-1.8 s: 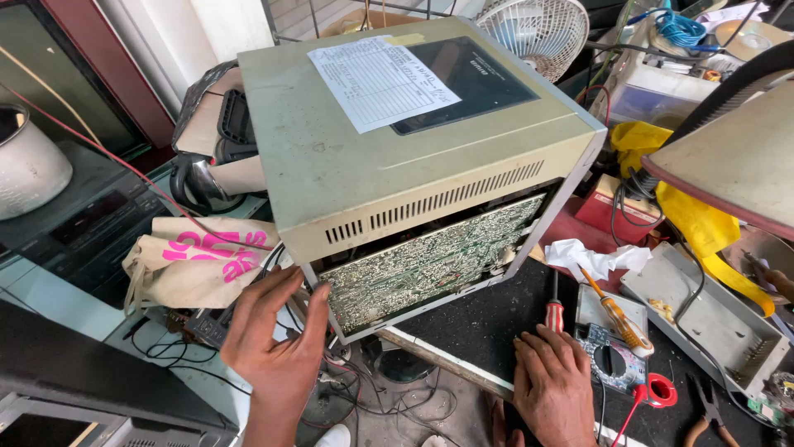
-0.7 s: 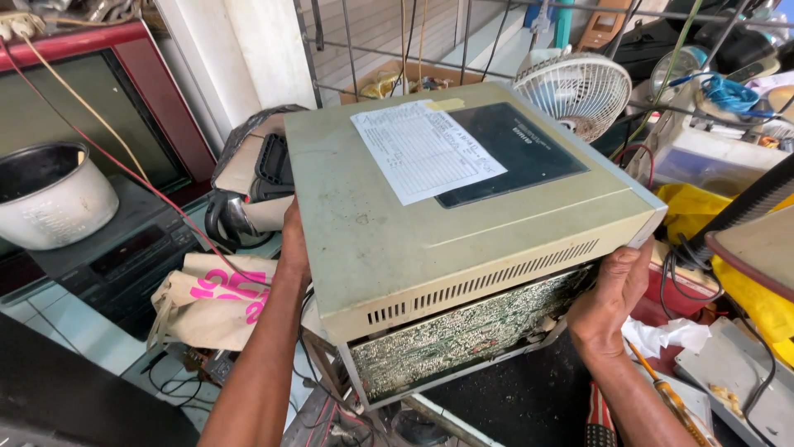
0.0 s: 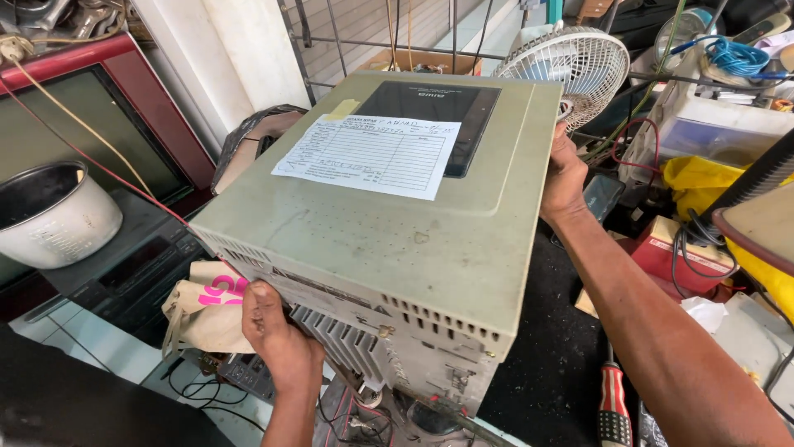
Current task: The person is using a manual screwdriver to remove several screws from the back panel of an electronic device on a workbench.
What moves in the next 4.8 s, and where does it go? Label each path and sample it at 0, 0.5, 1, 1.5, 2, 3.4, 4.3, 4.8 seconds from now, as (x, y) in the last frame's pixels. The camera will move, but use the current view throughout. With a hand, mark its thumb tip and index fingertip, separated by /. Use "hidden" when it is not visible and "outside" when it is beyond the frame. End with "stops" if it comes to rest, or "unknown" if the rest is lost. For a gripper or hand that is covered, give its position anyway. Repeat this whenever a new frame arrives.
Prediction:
grey-beige Aiwa stereo unit: (397, 236) (382, 238) (382, 262) (384, 272) (391, 229) (420, 250) (410, 241) (416, 310)
screwdriver with stars-and-stripes handle: (613, 395) (613, 395) (613, 395) (613, 395) (613, 395) (613, 395) (659, 405) outside
left hand: (258, 285)/(273, 317) (259, 292)/(267, 327) (227, 270)/(225, 244) (206, 264)/(227, 247) (233, 301)/(259, 309) (264, 308)/(285, 308) (274, 316)/(274, 345) outside
right hand: (560, 121)/(527, 116) (542, 127)/(495, 133) (549, 329)/(545, 282) (499, 357)/(535, 292) (562, 279)/(560, 240) (593, 446)/(617, 407) outside/(693, 434) outside

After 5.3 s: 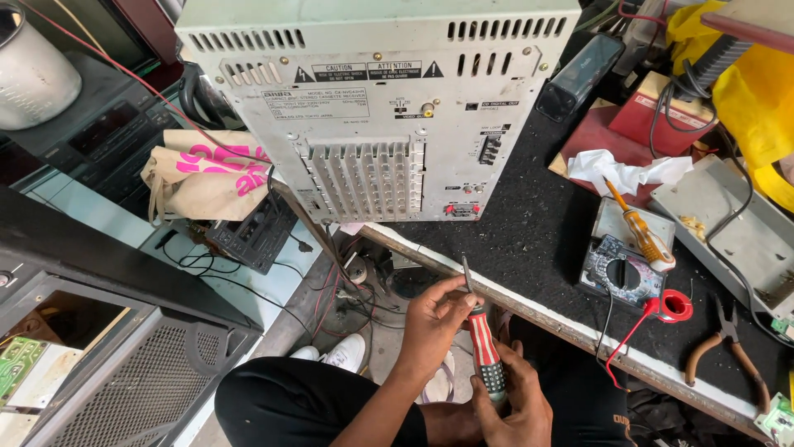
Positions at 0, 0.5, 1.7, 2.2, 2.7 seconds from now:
screwdriver with stars-and-stripes handle: (480, 333) (474, 329) (399, 287) stops
left hand: (473, 298)/(471, 280) (458, 293)/(460, 283) (390, 250)/(390, 233) stops
right hand: (473, 384)/(500, 349) (474, 354)/(479, 321) (392, 299)/(390, 282) stops

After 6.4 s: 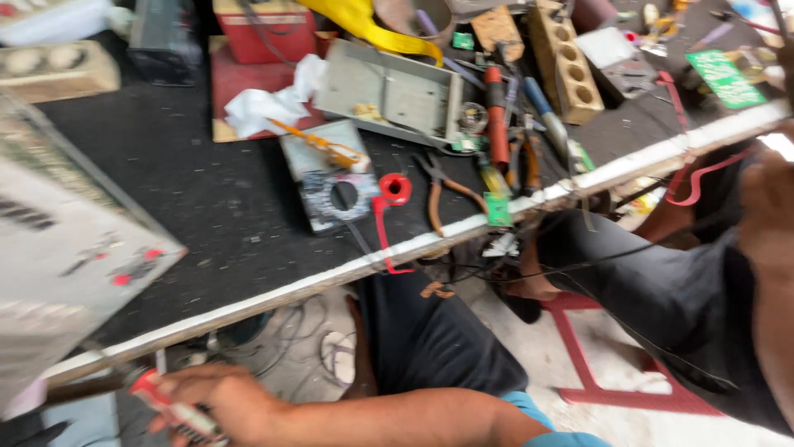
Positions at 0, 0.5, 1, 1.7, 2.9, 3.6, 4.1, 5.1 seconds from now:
screwdriver with stars-and-stripes handle: (159, 395) (155, 415) (147, 402) (150, 409) (149, 421) (161, 418) (156, 419) (150, 425)
right hand: (583, 185)/(606, 177) (158, 415)/(141, 401) (143, 426)/(157, 378) (148, 412)/(133, 392) (155, 434)/outside outside/(193, 423) outside/(185, 439) outside/(187, 443)

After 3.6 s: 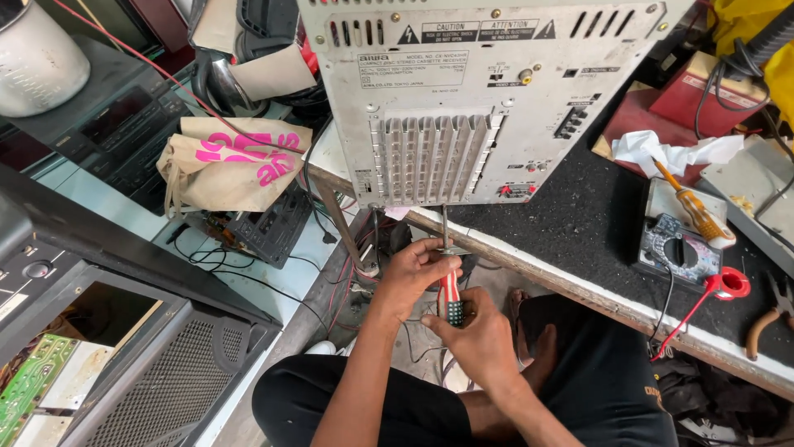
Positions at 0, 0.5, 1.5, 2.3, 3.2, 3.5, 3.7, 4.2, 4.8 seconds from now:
screwdriver with stars-and-stripes handle: (449, 283) (454, 281) (446, 281) (458, 277) (451, 279) (451, 280) (451, 279) (452, 282) (428, 308)
left hand: (455, 263)/(448, 246) (460, 258)/(457, 243) (454, 259)/(443, 247) (454, 259)/(448, 245) (444, 218)/(446, 218) (448, 210)/(440, 207) (454, 208)/(442, 207) (451, 206)/(445, 209) (391, 236)/(389, 233)
right hand: (424, 318)/(455, 303) (428, 321)/(454, 308) (430, 324)/(453, 311) (468, 306)/(436, 309) (425, 323)/(448, 302) (455, 318)/(446, 315) (447, 315)/(445, 307) (443, 319)/(450, 305) (426, 345)/(426, 312)

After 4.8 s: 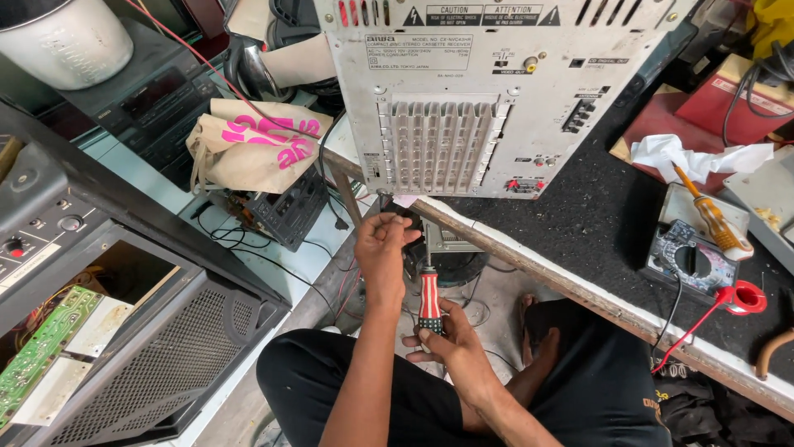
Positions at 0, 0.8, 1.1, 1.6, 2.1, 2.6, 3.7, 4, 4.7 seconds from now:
screwdriver with stars-and-stripes handle: (429, 296) (390, 263) (389, 264) (380, 258) (382, 256) (382, 260) (381, 261) (378, 268) (384, 267)
left hand: (398, 222)/(397, 219) (392, 222)/(394, 214) (391, 222)/(389, 213) (341, 172)/(348, 164) (363, 168)/(364, 168) (389, 223)/(390, 239) (391, 224)/(401, 243) (399, 230)/(395, 257) (391, 228)/(411, 254)
right hand: (423, 331)/(427, 300) (387, 276)/(381, 285) (383, 276)/(382, 289) (380, 260)/(369, 261) (359, 259)/(387, 242) (354, 276)/(387, 252) (372, 310)/(370, 303) stops

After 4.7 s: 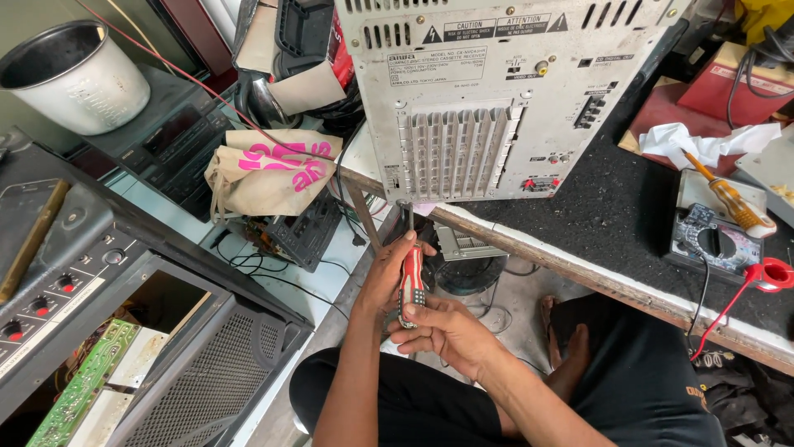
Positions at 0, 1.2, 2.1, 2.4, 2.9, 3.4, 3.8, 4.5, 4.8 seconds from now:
left hand: (413, 232)/(435, 256) (426, 233)/(432, 256) (411, 229)/(425, 250) (409, 228)/(421, 245) (409, 226)/(425, 242) (410, 224)/(427, 237) stops
right hand: (406, 310)/(398, 309) (395, 319)/(422, 308) (397, 307)/(406, 313) (415, 304)/(389, 313) (416, 309)/(392, 317) (407, 304)/(396, 307) (399, 316)/(402, 308) (416, 310)/(403, 320) (388, 317)/(401, 314)

